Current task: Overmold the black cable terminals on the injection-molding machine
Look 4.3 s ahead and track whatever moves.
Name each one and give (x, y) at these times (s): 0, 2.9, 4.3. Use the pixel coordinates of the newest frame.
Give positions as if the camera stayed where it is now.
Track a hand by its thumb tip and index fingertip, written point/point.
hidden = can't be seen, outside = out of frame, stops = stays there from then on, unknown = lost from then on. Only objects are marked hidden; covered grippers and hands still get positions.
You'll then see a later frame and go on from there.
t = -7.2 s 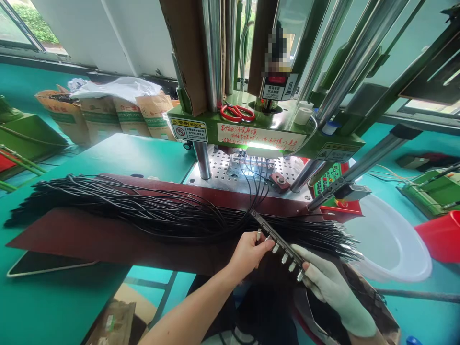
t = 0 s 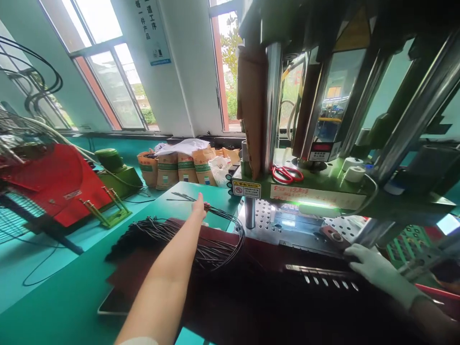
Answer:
bunch of black cables with molded ends: (236, 235) (246, 231) (246, 231)
left hand: (202, 192)/(206, 197) (292, 218)/(291, 220) (295, 224)/(295, 215)

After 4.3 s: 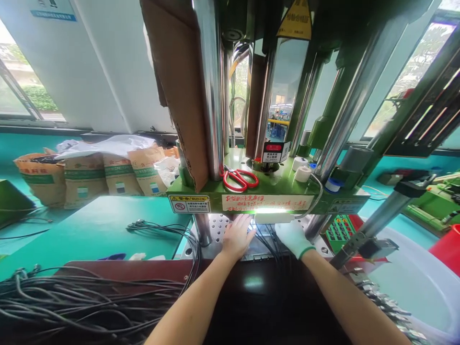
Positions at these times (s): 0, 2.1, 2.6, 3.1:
right hand: (281, 226)/(279, 226) (257, 221)/(261, 219) (264, 220)/(263, 220) (258, 223)/(259, 222)

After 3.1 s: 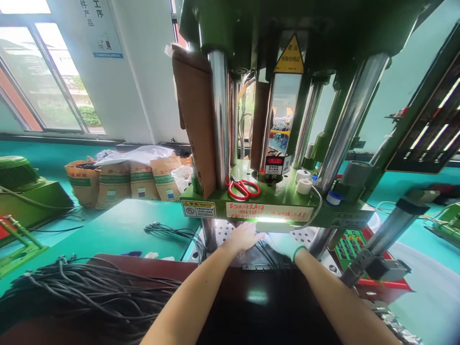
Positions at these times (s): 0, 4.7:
bunch of black cables with metal terminals: (264, 253) (344, 326)
left hand: (263, 234)/(260, 225) outside
right hand: (262, 233)/(263, 233) outside

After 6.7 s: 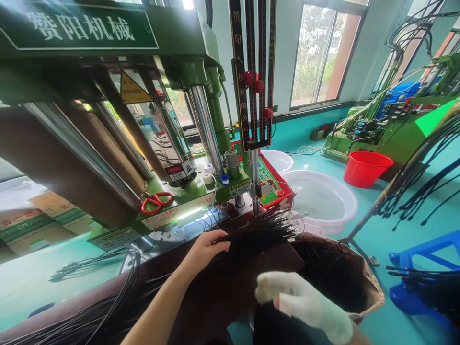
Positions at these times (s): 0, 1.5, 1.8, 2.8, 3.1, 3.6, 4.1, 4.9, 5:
bunch of black cables with metal terminals: (234, 240) (199, 258) (235, 262) (253, 266) (255, 263) (261, 269) (257, 268) (149, 271) (143, 274)
left hand: (230, 242)/(229, 245) (193, 274)/(200, 273) (234, 290)/(232, 294) (260, 255)/(267, 267) (260, 253)/(267, 265) (267, 260)/(272, 271) (266, 268)/(266, 279) (158, 245)/(160, 254) (158, 245)/(160, 255)
right hand: (275, 301)/(260, 283) (240, 259)/(226, 230) (246, 229)/(238, 220) (255, 239)/(240, 226) (261, 239)/(251, 218) (257, 239)/(247, 234) (261, 239)/(260, 244) (301, 235)/(298, 236) (298, 242)/(296, 244)

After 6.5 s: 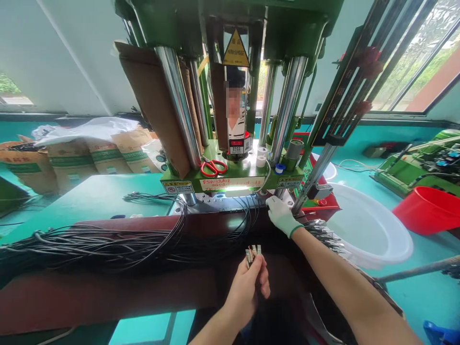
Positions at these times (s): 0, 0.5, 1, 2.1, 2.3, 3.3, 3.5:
metal connector holder bar: hidden (282, 219) (295, 235) (290, 240) (288, 239) (284, 245) (282, 244)
bunch of black cables with metal terminals: (253, 265) (259, 265) (286, 262) (281, 261) (282, 260) (274, 258) (273, 256)
left hand: (262, 253)/(264, 264) (274, 256)/(266, 264) (308, 265)/(292, 268) (296, 262)/(287, 269) (298, 263)/(289, 273) (290, 254)/(281, 262) (287, 253)/(278, 260)
right hand: (272, 211)/(266, 206) (293, 237)/(291, 236) (305, 249)/(301, 261) (303, 254)/(294, 240) (304, 255)/(294, 241) (299, 260)/(289, 244) (296, 260)/(287, 244)

